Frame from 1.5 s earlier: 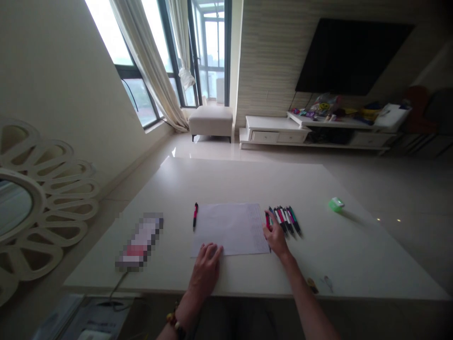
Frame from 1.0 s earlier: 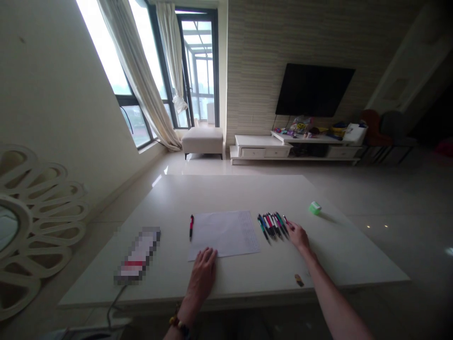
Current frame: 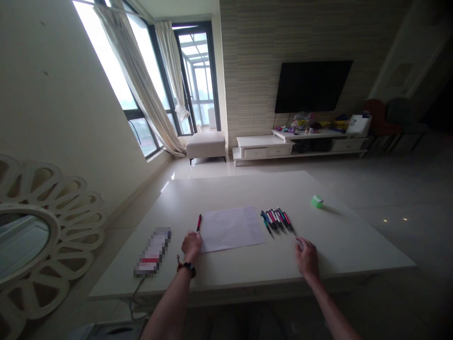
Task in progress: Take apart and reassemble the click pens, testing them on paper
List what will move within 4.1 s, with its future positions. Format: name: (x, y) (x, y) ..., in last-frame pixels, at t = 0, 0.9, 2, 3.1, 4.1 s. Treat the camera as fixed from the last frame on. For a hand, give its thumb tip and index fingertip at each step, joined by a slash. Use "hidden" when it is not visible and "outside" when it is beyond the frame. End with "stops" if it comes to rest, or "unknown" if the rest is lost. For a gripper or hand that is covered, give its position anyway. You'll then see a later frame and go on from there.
pink click pen (barrel): (199, 224) (241, 238) (234, 247) stops
black pen grip section: (197, 231) (252, 250) (242, 244) (243, 247) (244, 240)
left hand: (199, 232)/(196, 235) (231, 251)/(226, 239) (227, 252)/(231, 252) stops
right hand: (297, 243)/(295, 239) (244, 250)/(244, 257) (243, 238)/(244, 250) (242, 244)/(243, 248) (245, 241)/(247, 235)

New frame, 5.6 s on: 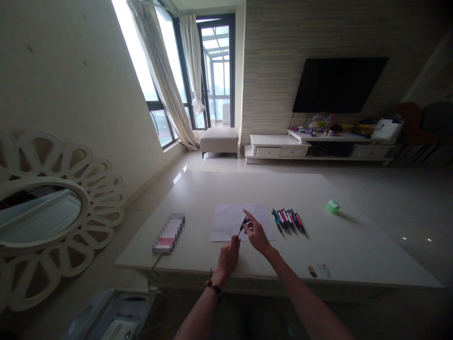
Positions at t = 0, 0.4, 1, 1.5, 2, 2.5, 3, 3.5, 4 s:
black pen grip section: (245, 222) (255, 213) (255, 242) (251, 241) stops
thin pen ink refill: (240, 232) (238, 230) (241, 230) (242, 229) (244, 230) (244, 228) (258, 240) stops
left hand: (238, 242)/(239, 241) (235, 240)/(237, 243) (238, 242)/(238, 244) (237, 242)/(238, 246) (238, 242)/(238, 245) (238, 243)/(240, 246) (240, 242)/(240, 245) (243, 231)/(244, 231) (199, 241)/(197, 245)
right hand: (244, 225)/(244, 211) (257, 214)/(259, 202) (251, 230)/(249, 230) (256, 216)/(255, 219) (257, 232)/(258, 237) (246, 225)/(243, 228) (264, 234)/(263, 240) (276, 242)/(272, 245) (278, 242)/(275, 249)

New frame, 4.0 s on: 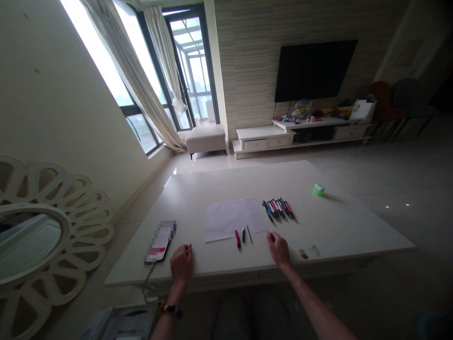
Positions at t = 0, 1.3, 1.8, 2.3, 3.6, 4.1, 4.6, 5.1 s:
thin pen ink refill: (250, 234) (249, 232) (253, 219) (241, 224) (233, 232) (235, 231) (238, 231) (239, 231)
left hand: (191, 246)/(190, 250) (236, 240)/(233, 241) (232, 239)/(234, 238) (233, 240)/(235, 238) (231, 240)/(234, 237) (232, 241)/(236, 241) stops
right hand: (269, 233)/(267, 240) (251, 238)/(253, 236) (251, 223)/(250, 227) (239, 226)/(238, 229) (247, 236)/(244, 230) (246, 232)/(245, 231) (244, 224)/(244, 222) (244, 224)/(244, 222)

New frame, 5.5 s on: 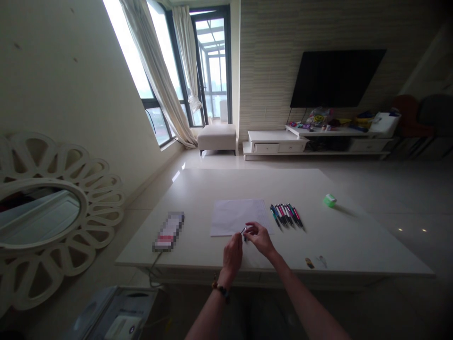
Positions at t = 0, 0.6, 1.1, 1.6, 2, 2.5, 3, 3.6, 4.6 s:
black pen grip section: (246, 235) (253, 221) (246, 227) (245, 234) (247, 236) (248, 236) (248, 238) (249, 238) (246, 248)
left hand: (240, 239)/(242, 240) (239, 238)/(242, 241) (240, 239)/(242, 238) (242, 240)/(243, 238) (244, 241)/(244, 237) (244, 242)/(245, 238) (244, 242)/(245, 240) (245, 242)/(246, 242) (241, 230)/(246, 232)
right hand: (245, 233)/(246, 226) (257, 215)/(254, 220) (248, 222)/(248, 226) (248, 232)/(251, 240) (250, 230)/(254, 241) (251, 230)/(255, 242) (251, 232)/(255, 243) (251, 234)/(256, 246) (251, 257)/(249, 243)

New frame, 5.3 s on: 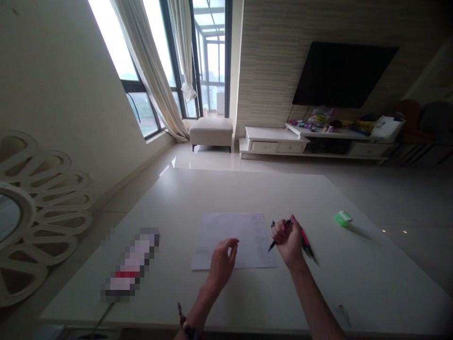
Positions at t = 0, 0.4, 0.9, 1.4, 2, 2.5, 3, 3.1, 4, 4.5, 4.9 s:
pink click pen (barrel): (282, 232) (264, 204) (264, 210) (266, 210) (267, 210) (269, 215) (320, 238) (315, 236) (318, 247) hidden hidden
black pen grip section: (273, 246) (254, 208) (255, 211) (257, 212) (257, 212) (269, 231) hidden hidden hidden hidden hidden
bunch of colored click pens: (301, 240) (301, 240) (301, 240) (301, 240) (301, 240) (301, 240) (301, 240) (301, 240) (301, 240) (286, 229) (282, 225)
left hand: (237, 245)/(241, 243) (232, 222)/(235, 217) (234, 222)/(236, 217) (235, 222)/(237, 217) (235, 222)/(237, 217) (233, 221)/(235, 217) (205, 257)/(207, 243) (199, 270)/(201, 254) (183, 273)/(181, 259) (181, 276)/(179, 264) (181, 276)/(179, 263)
right hand: (290, 216)/(285, 230) (267, 195)/(258, 200) (254, 206)/(252, 210) (257, 209)/(255, 213) (258, 209)/(255, 212) (265, 214)/(268, 203) (321, 242)/(319, 236) (315, 239)/(313, 235) (306, 250)/(320, 240) (280, 239)/(296, 222) (285, 231)/(292, 223)

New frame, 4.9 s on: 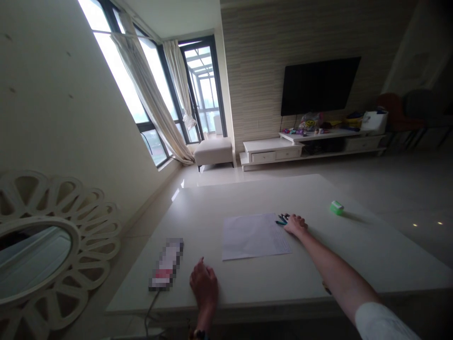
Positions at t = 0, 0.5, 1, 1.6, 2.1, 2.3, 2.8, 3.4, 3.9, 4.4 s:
bunch of colored click pens: (285, 221) (289, 220) (238, 274) (233, 272) (232, 274) (207, 261) (204, 237) (206, 239) (206, 245) (207, 245)
left hand: (206, 269)/(203, 259) (206, 268)/(204, 259) (249, 266)/(249, 264) (231, 259)/(229, 260) (235, 260)/(233, 258) (215, 252)/(213, 253) (208, 239)/(203, 232) (214, 239)/(199, 233) (213, 260)/(209, 260) (214, 261)/(211, 262)
right hand: (288, 226)/(293, 219) (289, 228)/(291, 222) (242, 297)/(241, 254) (263, 261)/(255, 262) (255, 259)/(249, 259) (285, 258)/(286, 252) (306, 250)/(307, 244) (307, 252)/(309, 244) stops

